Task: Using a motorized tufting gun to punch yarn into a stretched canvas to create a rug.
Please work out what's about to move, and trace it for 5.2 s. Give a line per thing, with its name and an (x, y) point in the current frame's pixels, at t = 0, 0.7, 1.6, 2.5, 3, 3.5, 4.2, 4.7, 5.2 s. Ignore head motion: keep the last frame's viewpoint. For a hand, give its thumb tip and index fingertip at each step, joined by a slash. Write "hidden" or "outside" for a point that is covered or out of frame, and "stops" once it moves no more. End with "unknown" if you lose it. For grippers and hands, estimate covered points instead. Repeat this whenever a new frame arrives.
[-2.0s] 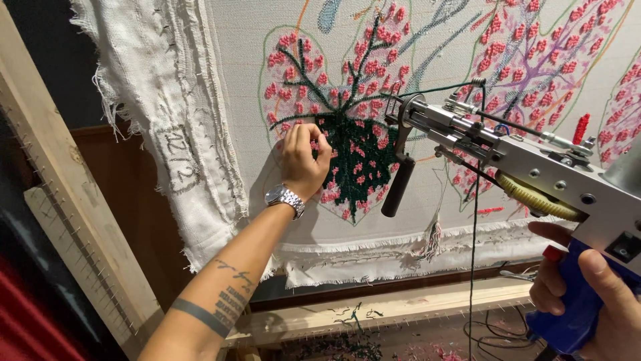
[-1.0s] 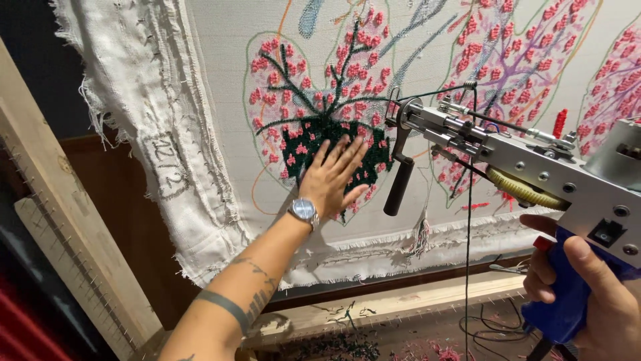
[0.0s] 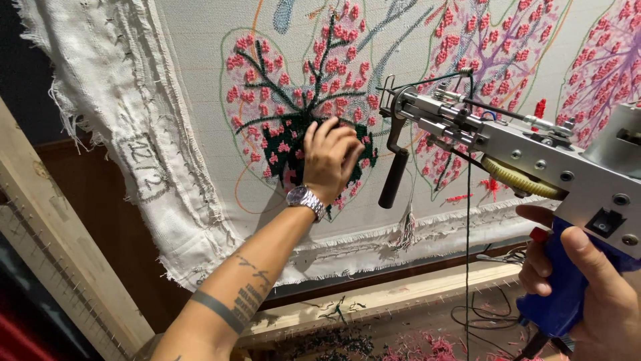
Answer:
blue and silver tufting gun: (536, 160) (477, 193) (439, 215) (428, 210) (447, 203) (461, 200) (456, 202) (420, 155) (423, 157)
left hand: (361, 146)/(354, 144) (361, 210)/(367, 203) (358, 245)/(365, 244) (330, 221)/(351, 233) (347, 218)/(368, 231) (361, 215)/(381, 224) (363, 228)/(379, 231) (349, 187)/(357, 185) (350, 189)/(356, 185)
right hand: (573, 234)/(526, 222) (534, 245)/(502, 240) (516, 258)/(484, 260) (470, 256)/(470, 251) (487, 251)/(483, 253) (507, 251)/(503, 261) (507, 257)/(502, 259) (439, 215)/(429, 214) (429, 217)/(432, 215)

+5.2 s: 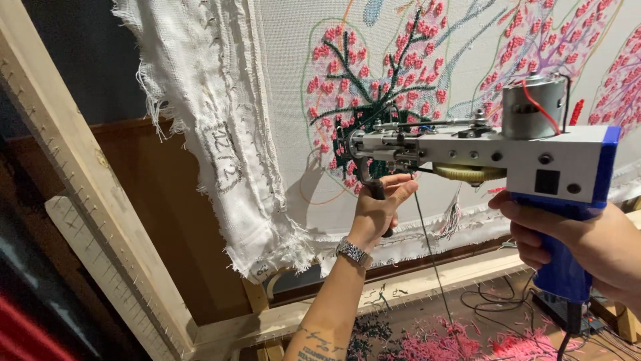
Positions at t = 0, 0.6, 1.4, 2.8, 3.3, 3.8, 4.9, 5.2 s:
blue and silver tufting gun: (493, 154) (478, 143) (473, 149) (473, 142) (444, 141) (443, 145) (444, 139) (440, 139)
left hand: (414, 183)/(411, 180) (399, 173)/(399, 172) (399, 178)/(400, 177) (398, 170)/(398, 166) (391, 164)/(393, 160) (391, 163)/(394, 162) (388, 161)/(395, 158) (388, 157)/(394, 158)
right hand: (505, 210)/(499, 209) (492, 198)/(481, 193) (487, 205)/(480, 202) (483, 203)/(474, 196) (448, 199)/(446, 191) (441, 204)/(440, 200) (443, 199)/(436, 190) (439, 198)/(436, 193)

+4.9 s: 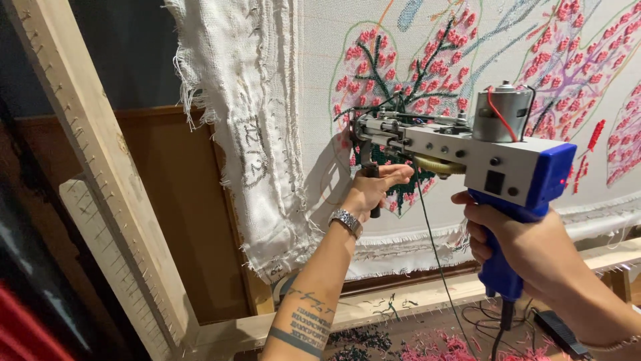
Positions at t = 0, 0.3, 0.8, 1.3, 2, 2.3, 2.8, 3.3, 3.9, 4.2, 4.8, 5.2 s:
blue and silver tufting gun: (466, 152) (463, 152) (466, 155) (469, 151) (479, 146) (509, 140) (524, 145) (513, 150) (470, 148) (472, 150) (474, 145) (476, 141)
left hand: (405, 171)/(410, 169) (405, 168)/(409, 168) (405, 170)/(409, 169) (408, 164)/(410, 166) (414, 162)/(413, 160) (420, 170)/(428, 170) (427, 185)/(432, 188) (424, 191)/(428, 189) (410, 167)/(411, 172) (404, 166)/(406, 168) (409, 159)/(412, 162) (401, 160)/(408, 161)
right hand: (468, 213)/(459, 204) (465, 213)/(461, 208) (470, 214)/(459, 209) (470, 212)/(465, 209) (482, 209)/(470, 197) (526, 211)/(507, 196) (546, 213)/(519, 202) (534, 219)/(511, 205) (478, 210)/(467, 198) (476, 212)/(468, 208) (479, 206)/(468, 205) (480, 202)/(468, 199)

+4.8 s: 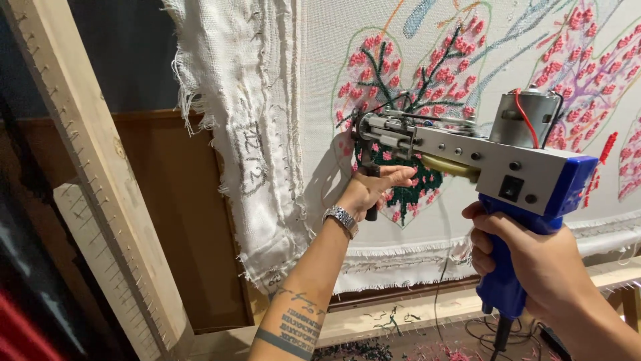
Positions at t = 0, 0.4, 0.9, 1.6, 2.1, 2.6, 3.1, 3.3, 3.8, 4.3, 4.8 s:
blue and silver tufting gun: (477, 156) (479, 152) (525, 155) (519, 162) (499, 159) (476, 168) (483, 178) (482, 178) (481, 169) (488, 176) (481, 169)
left hand: (411, 169)/(414, 172) (403, 169)/(410, 170) (428, 183)/(441, 173) (434, 205)/(438, 208) (426, 192)/(431, 193) (413, 179)/(414, 180) (409, 188)/(411, 190) (407, 187)/(410, 190) (406, 179)/(410, 180) (407, 181)/(412, 184) (403, 176)/(406, 178)
right hand: (481, 219)/(470, 218) (483, 215)/(470, 212) (542, 226)/(520, 214) (543, 235)/(519, 218) (514, 227)/(495, 214) (483, 231)/(472, 228) (485, 244)/(470, 238) (483, 245)/(468, 240) (480, 234)/(467, 230) (484, 240)/(467, 235) (479, 231)/(462, 229)

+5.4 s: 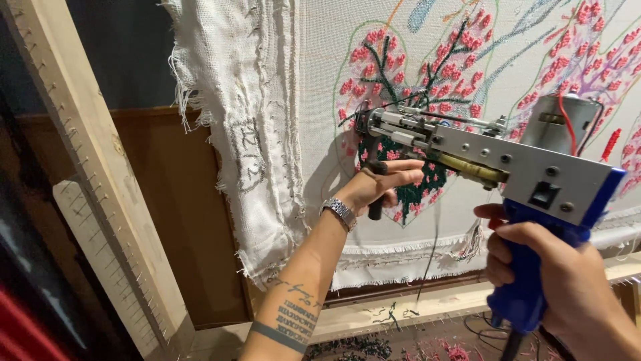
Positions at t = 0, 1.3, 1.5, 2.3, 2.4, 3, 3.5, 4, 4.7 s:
blue and silver tufting gun: (503, 158) (523, 168) (508, 165) (475, 172) (477, 172) (477, 170) (478, 173) (477, 164) (514, 168)
left hand: (415, 174)/(421, 167) (435, 200)/(441, 197) (433, 193)/(437, 191) (399, 180)/(404, 180) (399, 180)/(404, 180) (406, 173)/(411, 170) (407, 172)/(411, 172) (411, 163)/(412, 165) (431, 185)/(444, 173)
right hand: (505, 229)/(478, 218) (539, 242)/(513, 226) (520, 235)/(497, 225) (476, 236)/(461, 230) (478, 236)/(464, 232) (478, 233)/(465, 226) (478, 238)/(469, 232) (478, 229)/(470, 222) (545, 249)/(521, 227)

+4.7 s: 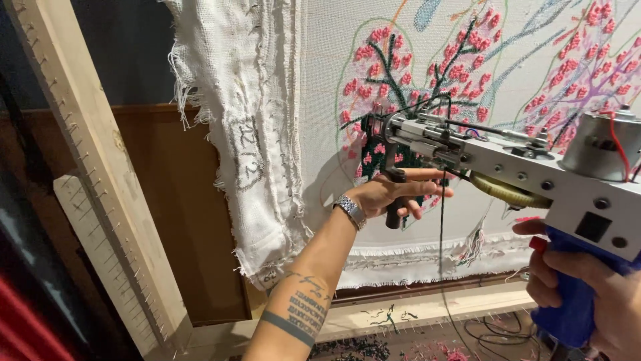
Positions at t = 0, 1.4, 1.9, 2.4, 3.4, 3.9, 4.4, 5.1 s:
blue and silver tufting gun: (521, 172) (500, 175) (533, 180) (506, 170) (482, 189) (488, 184) (489, 177) (495, 171)
left hand: (434, 187)/(448, 175) (427, 183)/(432, 183) (436, 193)/(442, 195) (425, 182)/(429, 190) (410, 177)/(412, 186) (412, 174)/(415, 181) (413, 173)/(418, 179) (418, 169)/(416, 185)
right hand: (550, 257)/(526, 234) (512, 243)/(497, 223) (561, 260)/(532, 233) (524, 242)/(498, 224) (474, 259)/(466, 246) (481, 256)/(473, 238) (484, 251)/(476, 241) (493, 241)/(480, 236)

